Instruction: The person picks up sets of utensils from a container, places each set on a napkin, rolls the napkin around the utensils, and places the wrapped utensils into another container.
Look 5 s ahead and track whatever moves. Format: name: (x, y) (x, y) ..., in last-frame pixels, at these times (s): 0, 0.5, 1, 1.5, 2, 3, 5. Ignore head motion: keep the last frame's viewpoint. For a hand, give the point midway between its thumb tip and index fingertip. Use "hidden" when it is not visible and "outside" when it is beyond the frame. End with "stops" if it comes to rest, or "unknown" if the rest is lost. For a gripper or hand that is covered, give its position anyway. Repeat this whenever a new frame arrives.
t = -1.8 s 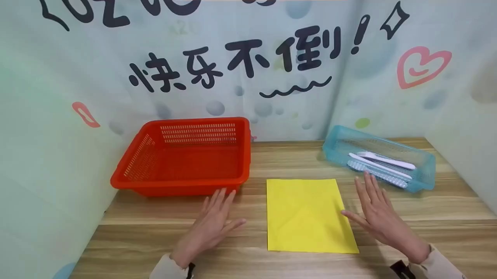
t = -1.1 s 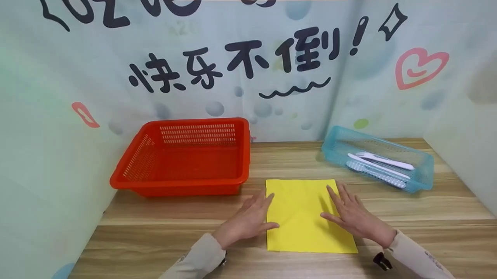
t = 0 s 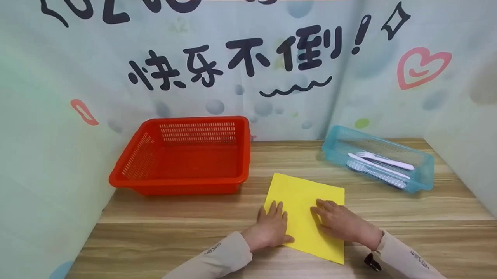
left hand: (288, 221) (291, 221) (288, 218) (286, 215) (288, 214) (289, 210) (352, 175)

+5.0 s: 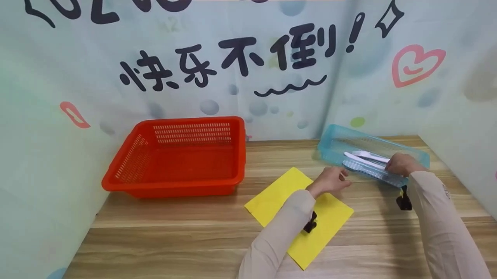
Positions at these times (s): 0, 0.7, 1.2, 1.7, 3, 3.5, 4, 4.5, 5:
white plastic spoon: (373, 172) (372, 166) (375, 149) (343, 148) (293, 172) (287, 175) (287, 178) (288, 182) (288, 182)
left hand: (348, 174) (339, 166) (329, 157) (328, 157) (294, 167) (287, 171) (286, 175) (287, 181) (286, 183)

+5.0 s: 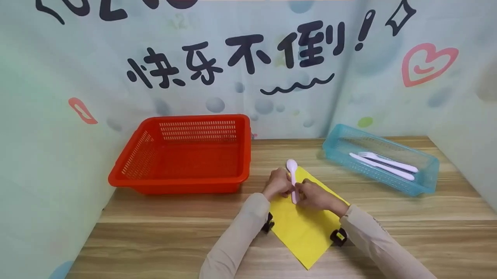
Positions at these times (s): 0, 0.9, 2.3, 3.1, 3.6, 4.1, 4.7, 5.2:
white plastic knife: (382, 167) (382, 167) (382, 167) (382, 167) (382, 167) (381, 165) (370, 142) (337, 144)
left hand: (291, 182) (293, 182) (339, 151) (359, 167) (364, 169) (358, 164) (346, 151) (335, 152)
right hand: (297, 192) (298, 190) (378, 147) (388, 162) (390, 166) (389, 166) (369, 148) (336, 149)

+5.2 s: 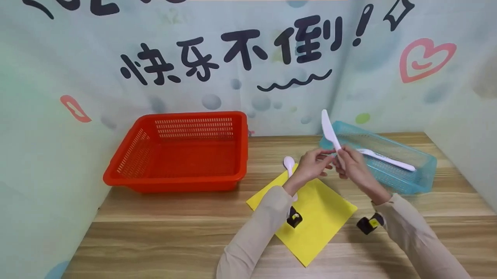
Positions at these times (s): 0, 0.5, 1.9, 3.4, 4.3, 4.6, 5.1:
white plastic knife: (335, 142) (313, 158) (302, 178) stops
left hand: (332, 149) (316, 155) (292, 186) (294, 187) (294, 183) (296, 171) (316, 157)
right hand: (333, 146) (310, 160) (301, 177) (300, 191) (300, 184) (300, 179) (318, 170)

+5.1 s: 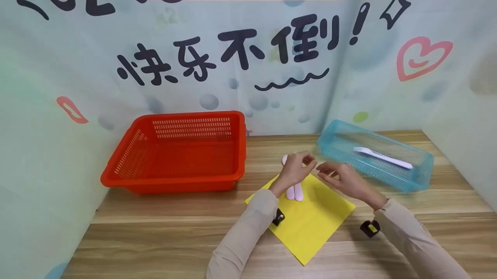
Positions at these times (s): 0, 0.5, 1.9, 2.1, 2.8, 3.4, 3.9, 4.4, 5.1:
white plastic fork: (384, 157) (384, 157) (381, 163) (379, 164) (377, 138) (320, 159) (307, 165) (302, 171) (307, 178)
left hand: (315, 156) (340, 151) (359, 163) (356, 163) (314, 152) (302, 161) (303, 176) (301, 180) (297, 186)
right hand: (316, 169) (354, 149) (382, 160) (383, 162) (377, 137) (317, 154) (304, 160) (299, 171) (306, 174)

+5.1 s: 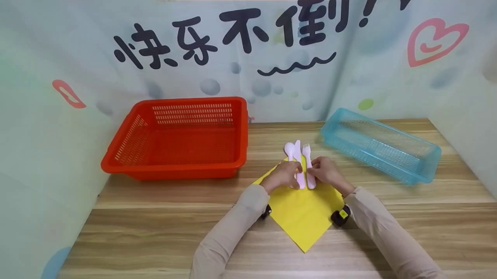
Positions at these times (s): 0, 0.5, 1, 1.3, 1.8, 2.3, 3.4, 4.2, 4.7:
left hand: (299, 174) (300, 174) (300, 174) (300, 174) (300, 173) (298, 174) (275, 202) (276, 196) (268, 189)
right hand: (308, 162) (307, 170) (308, 178) (305, 176) (301, 174) (307, 178) (329, 210) (323, 210) (326, 194)

